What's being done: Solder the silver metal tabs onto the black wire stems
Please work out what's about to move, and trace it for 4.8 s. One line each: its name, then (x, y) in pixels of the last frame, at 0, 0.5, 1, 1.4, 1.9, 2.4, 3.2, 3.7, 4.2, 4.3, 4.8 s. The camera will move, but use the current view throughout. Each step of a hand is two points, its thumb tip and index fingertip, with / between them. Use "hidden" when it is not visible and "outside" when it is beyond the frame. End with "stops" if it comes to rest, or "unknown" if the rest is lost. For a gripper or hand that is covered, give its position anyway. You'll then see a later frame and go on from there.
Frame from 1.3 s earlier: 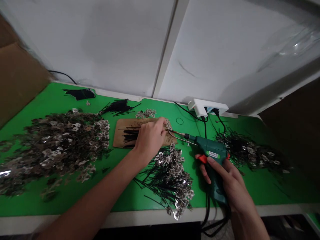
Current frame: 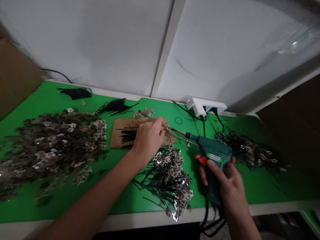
green soldering gun: (214, 153) (214, 152) (216, 152) (214, 152) (209, 150) (208, 149) (209, 149) (214, 151) (215, 152) (215, 152) (211, 152)
left hand: (160, 130)/(163, 126) (160, 131)/(164, 126) (161, 134)/(168, 131) (153, 134)/(157, 132) (137, 127)/(136, 135) (131, 124)/(131, 132) (148, 122)/(150, 124) (158, 125)/(161, 127) (160, 125)/(162, 128) (160, 125)/(162, 128) (159, 126)/(159, 130)
right hand: (206, 158)/(202, 157) (206, 157)/(202, 155) (209, 157)/(205, 156) (206, 157)/(202, 156) (202, 154)/(197, 154) (201, 154)/(195, 154) (202, 154)/(196, 155) (206, 154)/(203, 159) (206, 154)/(202, 156) (206, 154)/(203, 156) (202, 156)/(199, 156)

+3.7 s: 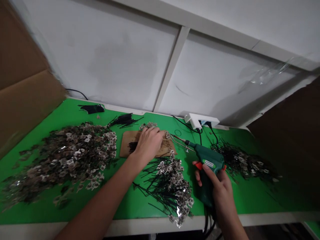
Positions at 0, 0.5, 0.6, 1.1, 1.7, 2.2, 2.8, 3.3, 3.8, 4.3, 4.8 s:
green soldering gun: (209, 160) (209, 161) (209, 161) (206, 161) (206, 161) (204, 160) (205, 160) (204, 159) stops
right hand: (202, 163)/(200, 168) (202, 162)/(199, 165) (202, 163)/(200, 165) (199, 164)/(197, 165) (199, 165)/(196, 166) (197, 163)/(194, 166) (199, 163)/(195, 165) (198, 162)/(193, 165) (196, 161)/(194, 167) (197, 161)/(195, 168) (197, 160)/(198, 170)

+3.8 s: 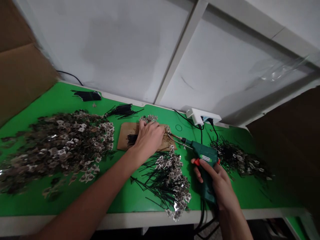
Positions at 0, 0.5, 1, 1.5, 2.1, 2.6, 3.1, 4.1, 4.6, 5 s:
green soldering gun: (205, 155) (205, 155) (204, 155) (205, 155) (204, 155) (204, 155) (204, 155) (211, 158) (213, 158) (206, 154)
black wire stem with silver tab: (166, 129) (167, 130) (167, 130) (167, 130) (167, 130) (167, 130) (167, 130) (167, 130) (172, 147) hidden
left hand: (161, 132)/(162, 136) (163, 133)/(164, 137) (163, 133)/(163, 138) (162, 133)/(163, 138) (163, 132)/(164, 137) (164, 132)/(164, 137) (164, 132)/(164, 138) (164, 132)/(164, 138) (167, 144)/(166, 151) (142, 134)/(143, 136)
right hand: (198, 158)/(195, 164) (199, 158)/(196, 165) (199, 157)/(198, 167) (200, 159)/(197, 162) (199, 157)/(195, 163) (198, 158)/(194, 163) (199, 158)/(192, 161) (203, 160)/(199, 162) (204, 160)/(203, 162) (199, 157)/(197, 161)

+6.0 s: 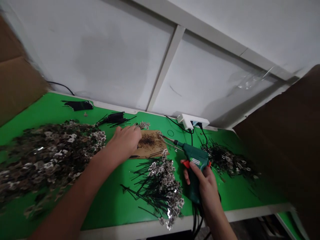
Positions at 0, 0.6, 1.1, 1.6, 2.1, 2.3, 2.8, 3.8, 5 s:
left hand: (134, 137)/(137, 141) (154, 138)/(156, 140) (155, 138)/(156, 141) (154, 138)/(156, 140) (156, 139)/(157, 142) (154, 139)/(157, 142) (157, 137)/(157, 140) (157, 136)/(156, 141) (155, 139)/(155, 142)

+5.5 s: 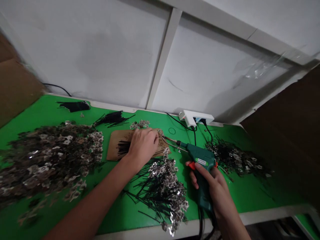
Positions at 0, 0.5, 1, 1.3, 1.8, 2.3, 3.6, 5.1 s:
green soldering gun: (201, 158) (201, 158) (202, 158) (201, 158) (206, 160) (208, 159) (208, 160) (199, 155)
black wire stem with silver tab: (159, 134) (160, 135) (162, 135) (162, 135) (162, 134) (161, 134) (164, 151) hidden
left hand: (155, 137)/(156, 141) (159, 137)/(160, 141) (160, 137)/(161, 141) (160, 137)/(161, 141) (160, 137)/(160, 142) (159, 137)/(160, 142) (156, 149)/(158, 154) (133, 141)/(135, 144)
right hand: (195, 160)/(188, 163) (195, 160)/(190, 166) (196, 160)/(191, 164) (196, 160)/(191, 165) (200, 162)/(196, 165) (200, 162)/(198, 167) (200, 162)/(195, 163) (192, 157)/(189, 159)

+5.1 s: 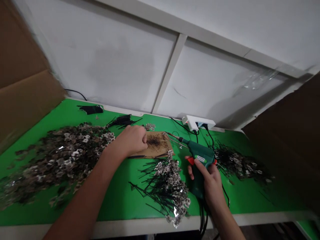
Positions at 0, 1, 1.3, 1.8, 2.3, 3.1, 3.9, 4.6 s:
green soldering gun: (201, 156) (197, 154) (196, 153) (196, 152) (195, 153) (196, 153) (203, 153) (207, 154)
black wire stem with silver tab: hidden (159, 133) (161, 133) (162, 134) (162, 134) (162, 134) (163, 134) (168, 151)
left hand: (142, 142)/(143, 145) (157, 134)/(158, 135) (156, 135)/(159, 132) (156, 135)/(160, 132) (156, 135)/(159, 132) (156, 135)/(160, 133) (157, 135)/(161, 134) (163, 151)/(164, 152)
right hand: (194, 158)/(191, 160) (190, 155)/(185, 158) (190, 155)/(187, 161) (189, 155)/(187, 161) (189, 155)/(186, 158) (189, 155)/(187, 159) (195, 154)/(193, 159) (200, 155)/(195, 156)

